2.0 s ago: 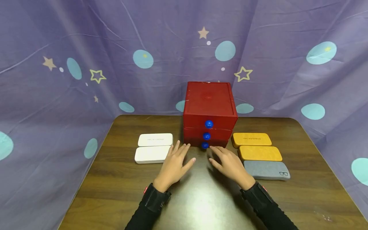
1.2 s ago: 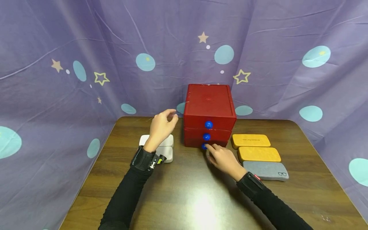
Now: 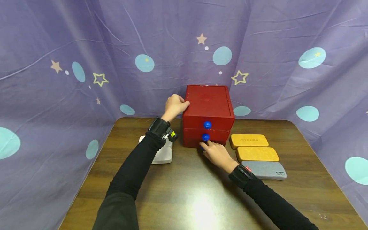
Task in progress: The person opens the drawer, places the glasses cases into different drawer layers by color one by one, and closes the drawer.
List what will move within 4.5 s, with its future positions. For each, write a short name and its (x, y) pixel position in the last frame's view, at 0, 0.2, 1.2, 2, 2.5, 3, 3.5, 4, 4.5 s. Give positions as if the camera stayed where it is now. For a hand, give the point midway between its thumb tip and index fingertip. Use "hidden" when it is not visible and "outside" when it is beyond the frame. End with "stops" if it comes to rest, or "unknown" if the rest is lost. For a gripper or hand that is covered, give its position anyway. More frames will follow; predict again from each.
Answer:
right hand: (205, 149) (206, 150) (205, 149) (206, 147) (206, 147) (206, 148) (205, 147) (206, 151) (206, 159)

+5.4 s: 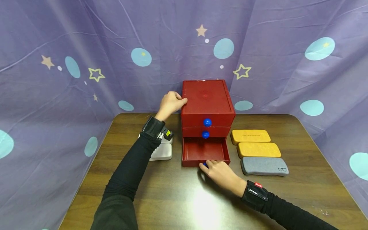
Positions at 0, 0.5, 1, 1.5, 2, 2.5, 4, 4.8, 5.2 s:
right hand: (208, 167) (209, 171) (210, 174) (210, 176) (210, 177) (215, 178) (264, 166) (264, 172) (264, 172)

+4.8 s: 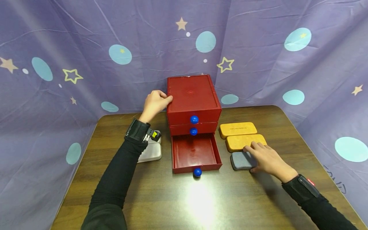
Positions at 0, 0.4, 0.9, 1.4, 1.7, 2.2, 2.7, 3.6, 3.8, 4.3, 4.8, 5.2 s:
gray glasses case: (252, 160) (251, 161) (251, 163) (251, 163) (249, 162) (247, 160) (246, 152) (216, 139) (210, 138) (197, 143) (194, 146) (193, 149)
right hand: (253, 163) (252, 164) (252, 167) (252, 167) (250, 166) (248, 164) (246, 154) (214, 141) (206, 140) (194, 144) (192, 147) (193, 150)

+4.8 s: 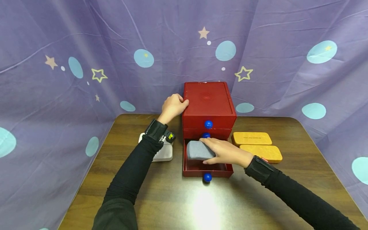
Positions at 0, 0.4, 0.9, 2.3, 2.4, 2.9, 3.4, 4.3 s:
gray glasses case: (208, 151) (206, 154) (205, 153) (200, 146) (200, 146) (202, 148) (206, 146) (206, 146)
right hand: (205, 152) (206, 154) (205, 153) (203, 148) (203, 148) (203, 147) (209, 152) (225, 151)

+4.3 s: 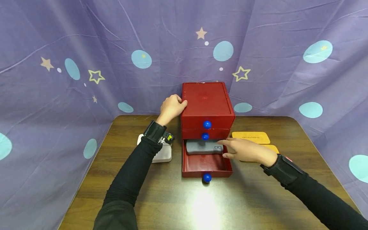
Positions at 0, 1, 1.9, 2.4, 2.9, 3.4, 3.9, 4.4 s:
red drawer with blue knob: (206, 160) (206, 160) (206, 159) (206, 159) (206, 159) (206, 156) (205, 151) (204, 148)
right hand: (223, 151) (209, 180) (209, 185) (209, 184) (208, 181) (207, 174) (207, 164) (206, 158)

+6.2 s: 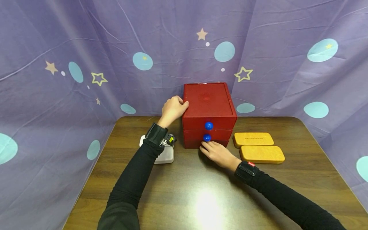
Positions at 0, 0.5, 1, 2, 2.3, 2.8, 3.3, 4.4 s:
right hand: (207, 149) (207, 150) (207, 150) (208, 152) (206, 149) (207, 141) (207, 140) (208, 151)

